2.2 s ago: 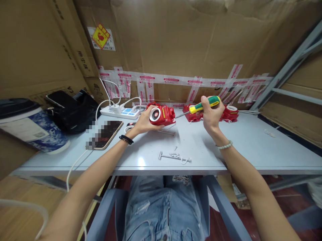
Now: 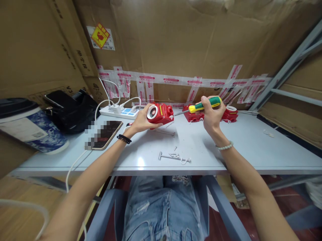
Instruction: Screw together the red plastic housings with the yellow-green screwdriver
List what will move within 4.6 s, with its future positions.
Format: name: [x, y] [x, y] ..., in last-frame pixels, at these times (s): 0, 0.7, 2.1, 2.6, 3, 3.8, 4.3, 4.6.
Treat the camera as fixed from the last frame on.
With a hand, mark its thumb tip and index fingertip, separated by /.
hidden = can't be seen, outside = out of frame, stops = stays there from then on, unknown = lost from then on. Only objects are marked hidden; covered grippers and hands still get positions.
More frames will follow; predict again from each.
yellow-green screwdriver: [198, 106] [196, 107] [189, 113] [190, 114] [186, 117] [187, 118] [190, 115] [185, 111]
left hand: [162, 124]/[157, 109] [162, 124]/[158, 109] [156, 124]/[154, 109] [158, 125]/[156, 109] [154, 122]/[154, 106] [155, 121]/[156, 105] [156, 121]/[155, 105] [160, 123]/[159, 106]
right hand: [202, 96]/[207, 102] [200, 98]/[203, 102] [190, 113]/[195, 110] [191, 113]/[196, 109] [190, 106]/[193, 122] [188, 117]/[190, 122] [189, 115]/[192, 120] [175, 115]/[181, 118]

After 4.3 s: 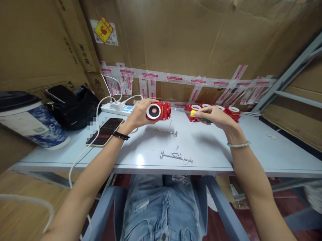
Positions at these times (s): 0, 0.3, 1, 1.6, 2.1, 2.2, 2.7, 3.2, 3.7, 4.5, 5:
red plastic housing with white ring: [158, 111] [163, 113] [166, 117] [151, 108] [150, 107] [151, 107] [152, 109] [161, 121] [161, 130] [164, 131] [164, 131]
yellow-green screwdriver: [194, 114] [189, 111] [182, 115] [171, 130] [176, 128] [181, 129] [208, 149] [191, 110] [191, 109] [192, 120] [188, 119]
metal T-pin with white string: [168, 131] [168, 131] [168, 131] [165, 131] [170, 133] [174, 135] [204, 157] [209, 157] stops
left hand: [158, 120]/[159, 103] [163, 122]/[162, 105] [164, 125]/[166, 109] [151, 116]/[148, 102] [150, 115]/[145, 101] [150, 115]/[146, 101] [153, 117]/[148, 102] [161, 131]/[162, 115] [166, 138]/[164, 125] [169, 139]/[167, 126] [169, 139]/[168, 125]
right hand: [193, 115]/[196, 120] [179, 114]/[184, 117] [177, 122]/[178, 124] [175, 135]/[173, 134] [179, 134]/[177, 131] [186, 135]/[183, 133] [211, 157]/[208, 155] [192, 114]/[194, 111] [190, 107]/[193, 107] [195, 113]/[197, 116] [189, 111]/[191, 114]

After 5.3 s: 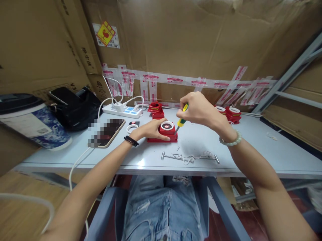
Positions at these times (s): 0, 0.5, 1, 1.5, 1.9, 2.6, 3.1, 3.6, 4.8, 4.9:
yellow-green screwdriver: [182, 118] [178, 117] [181, 118] [178, 119] [175, 119] [179, 115] [180, 116] [183, 115] stops
left hand: [170, 140]/[168, 126] [170, 140]/[167, 128] [169, 140]/[166, 128] [167, 140]/[170, 122] [162, 137]/[170, 122] [169, 139]/[165, 126] stops
right hand: [182, 111]/[184, 114] [176, 106]/[178, 106] [173, 112]/[186, 108] [176, 117]/[179, 114] [180, 115]/[174, 114] [181, 113]/[178, 111] [177, 112]/[173, 105] [186, 111]/[177, 104] [177, 110]/[175, 96] [179, 113]/[175, 96]

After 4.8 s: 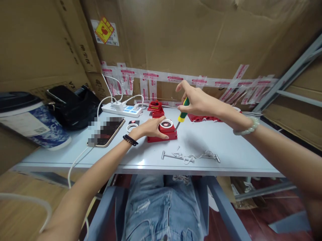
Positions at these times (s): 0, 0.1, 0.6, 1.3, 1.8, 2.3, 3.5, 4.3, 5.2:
yellow-green screwdriver: [183, 114] [183, 114] [182, 113] [182, 111] [182, 110] [182, 125] [178, 126] [179, 125] [194, 111]
left hand: [169, 138]/[165, 124] [169, 138]/[165, 124] [169, 138]/[165, 124] [169, 138]/[165, 124] [169, 138]/[165, 124] [168, 138]/[165, 125] [168, 138]/[164, 126] [168, 138]/[165, 126] [169, 143]/[171, 128]
right hand: [178, 109]/[176, 94] [180, 111]/[176, 95] [180, 109]/[177, 93] [179, 106]/[179, 95] [176, 101]/[175, 91] [176, 132]/[180, 132] [177, 132]/[178, 132] [178, 129]/[176, 129] [200, 74]/[201, 92]

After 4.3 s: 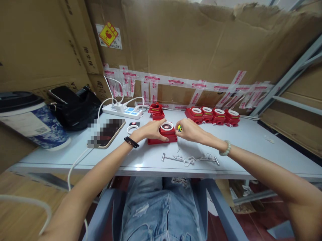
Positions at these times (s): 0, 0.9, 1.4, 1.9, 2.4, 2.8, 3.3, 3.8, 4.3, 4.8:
yellow-green screwdriver: [180, 128] [195, 114] [188, 115] [181, 113] stops
left hand: [168, 141]/[165, 128] [169, 146]/[171, 130] [170, 145]/[171, 129] [170, 145]/[171, 127] [170, 145]/[171, 130] [170, 146]/[170, 131] [168, 146]/[170, 130] [169, 146]/[171, 129] [169, 146]/[171, 126] [169, 146]/[171, 125]
right hand: [179, 132]/[177, 132] [201, 79]/[202, 97] [196, 86]/[195, 101] [178, 93]/[181, 102] [178, 96]/[182, 105] [180, 105]/[185, 109] [177, 108]/[179, 107] [179, 108]/[175, 106] [178, 113]/[172, 105] [178, 112]/[178, 101]

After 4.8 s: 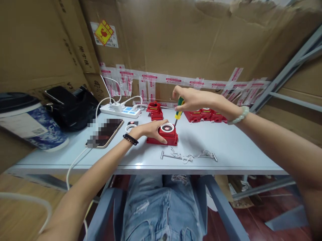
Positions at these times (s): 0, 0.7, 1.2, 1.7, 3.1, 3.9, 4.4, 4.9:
yellow-green screwdriver: [179, 112] [180, 113] [180, 109] [179, 110] [182, 109] [180, 108] [184, 111] [180, 122]
right hand: [175, 111]/[175, 99] [175, 108]/[174, 97] [178, 106]/[174, 95] [175, 100]/[178, 99] [182, 97]/[185, 95] [178, 98]/[179, 92] [177, 115]/[178, 115] [177, 127]/[174, 128]

